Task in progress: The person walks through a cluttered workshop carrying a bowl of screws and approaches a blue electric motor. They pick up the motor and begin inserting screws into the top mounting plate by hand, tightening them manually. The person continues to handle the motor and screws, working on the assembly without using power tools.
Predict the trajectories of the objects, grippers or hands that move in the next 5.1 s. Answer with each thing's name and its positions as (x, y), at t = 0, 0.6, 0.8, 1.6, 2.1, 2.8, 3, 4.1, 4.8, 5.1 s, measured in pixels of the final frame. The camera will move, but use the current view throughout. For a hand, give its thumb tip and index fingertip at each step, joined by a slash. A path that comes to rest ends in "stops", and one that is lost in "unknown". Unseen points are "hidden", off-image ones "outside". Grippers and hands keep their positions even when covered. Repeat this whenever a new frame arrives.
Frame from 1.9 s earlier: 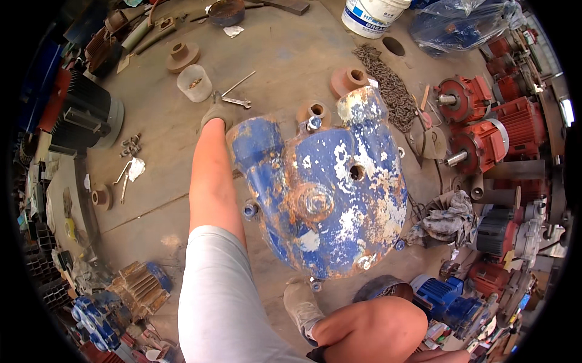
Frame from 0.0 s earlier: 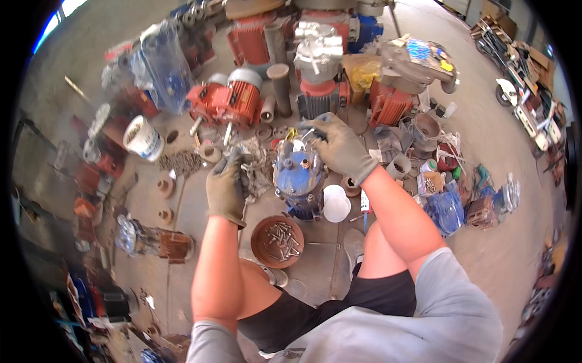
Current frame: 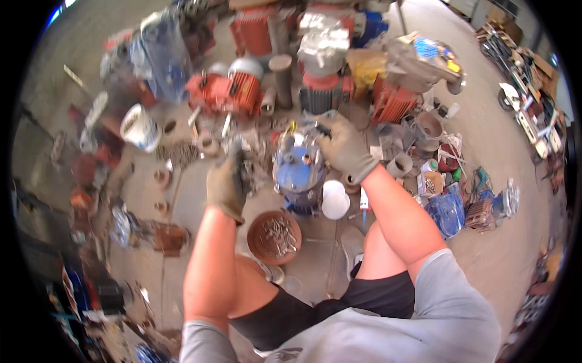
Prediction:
L-shaped steel hex key: (312, 131) (272, 125) (280, 117) (271, 120) (271, 126) (272, 123) (270, 117) (278, 117) (343, 135) (346, 132)
left hand: (236, 141)/(245, 147) (276, 143)/(269, 138) (279, 138)/(275, 134) (277, 140)/(273, 135) (279, 140)/(274, 136) (278, 140)/(273, 137) (277, 140)/(272, 137) (272, 138)/(269, 136) (253, 142)/(266, 145) (261, 144)/(272, 145)
right hand: (312, 133)/(307, 120) (272, 134)/(269, 123) (271, 129)/(277, 121) (265, 131)/(266, 128) (268, 132)/(270, 127) (265, 133)/(270, 128) (264, 134)/(267, 130) (276, 126)/(271, 120) (341, 136)/(335, 128) (343, 129)/(339, 124)

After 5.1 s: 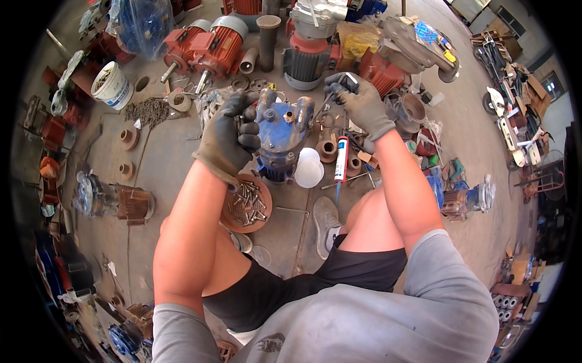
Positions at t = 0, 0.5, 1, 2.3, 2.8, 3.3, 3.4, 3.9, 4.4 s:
L-shaped steel hex key: (335, 93) (326, 86) (306, 86) (305, 81) (316, 88) (324, 78) (323, 89) (323, 89) (326, 82)
left hand: (240, 94)/(253, 96) (303, 121)/(291, 101) (317, 110)/(314, 107) (316, 109)/(310, 103) (319, 112)/(312, 107) stops
right hand: (333, 89)/(329, 83) (314, 98)/(322, 92) (314, 98)/(308, 92) (308, 99)/(310, 93) (311, 102)/(314, 95) (313, 101)/(316, 93) (313, 101)/(318, 93) (319, 103)/(319, 96) (319, 101)/(317, 95)

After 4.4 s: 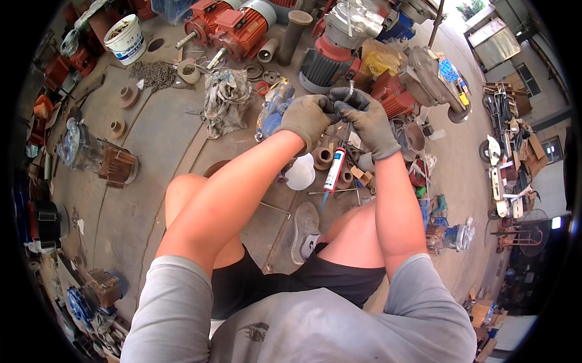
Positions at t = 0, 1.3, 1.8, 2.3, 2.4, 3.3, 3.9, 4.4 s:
L-shaped steel hex key: (349, 92) (291, 108) (283, 95) (265, 104) (278, 104) (275, 91) (274, 99) (276, 86)
left hand: (336, 117)/(329, 111) (272, 126)/(266, 111) (271, 123)/(262, 109) (266, 123)/(259, 114) (272, 123)/(266, 115) (271, 115)/(263, 115) (275, 119)/(267, 115) (272, 115)/(264, 111)
right hand: (337, 108)/(336, 102) (276, 117)/(273, 106) (263, 115)/(267, 106) (261, 118)/(258, 94) (274, 123)/(265, 93) (265, 96)/(258, 86) (266, 103)/(265, 98) (267, 103)/(261, 93)

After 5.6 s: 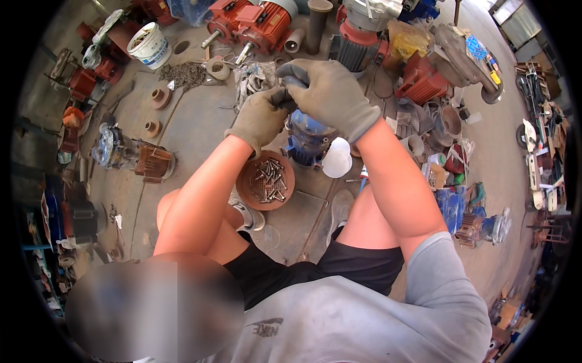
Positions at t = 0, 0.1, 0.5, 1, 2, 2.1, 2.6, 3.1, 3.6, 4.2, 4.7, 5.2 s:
L-shaped steel hex key: (286, 81) (290, 83) (282, 93) (287, 80) (276, 98) (285, 85) (282, 84) (293, 79) (297, 77) (290, 84) (296, 81) (299, 92)
left hand: (292, 105)/(295, 100) (291, 109)/(293, 103) (284, 108)/(291, 97) (292, 106)/(290, 101) (290, 115)/(290, 113) (290, 113)/(289, 108) (289, 110)/(292, 104) (294, 107)/(294, 97) (293, 103)/(288, 100) (285, 134)/(274, 120) (294, 135)/(285, 128) (283, 146)/(283, 141)
right hand: (287, 88)/(290, 75) (285, 89)/(288, 85) (284, 84)/(269, 88) (287, 77)/(273, 84) (284, 97)/(285, 93) (283, 85)/(292, 87) (287, 89)/(276, 87) (300, 73)/(283, 73) (286, 89)/(302, 75) (285, 95)/(285, 64) (281, 89)/(283, 75) (286, 105)/(282, 97)

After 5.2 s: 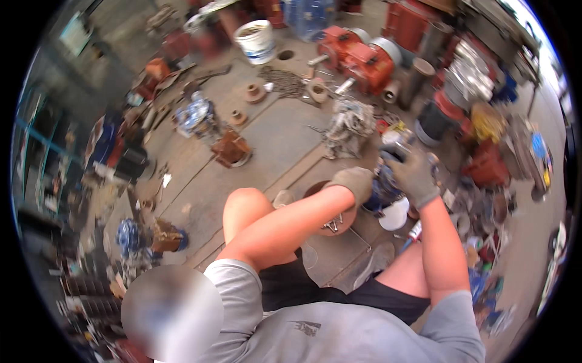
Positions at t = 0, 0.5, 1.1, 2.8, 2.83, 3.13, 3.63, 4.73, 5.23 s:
L-shaped steel hex key: (398, 148) (237, 107) (177, 105) (182, 114) (181, 114) (186, 108) (190, 86) (201, 100) (199, 101)
left hand: (363, 185)/(364, 181) (291, 182)/(291, 178) (291, 185)/(293, 182) (298, 188)/(297, 183) (297, 186)/(296, 182) (294, 181)/(293, 177) (277, 162)/(276, 156) (204, 140)/(201, 143) (205, 143)/(201, 145)
right hand: (385, 156)/(383, 147) (239, 114)/(232, 106) (179, 118)/(179, 115) (178, 118)/(181, 112) (177, 119)/(181, 113) (181, 116)/(188, 110) (181, 101)/(187, 94) (202, 100)/(198, 97) (202, 105)/(193, 101)

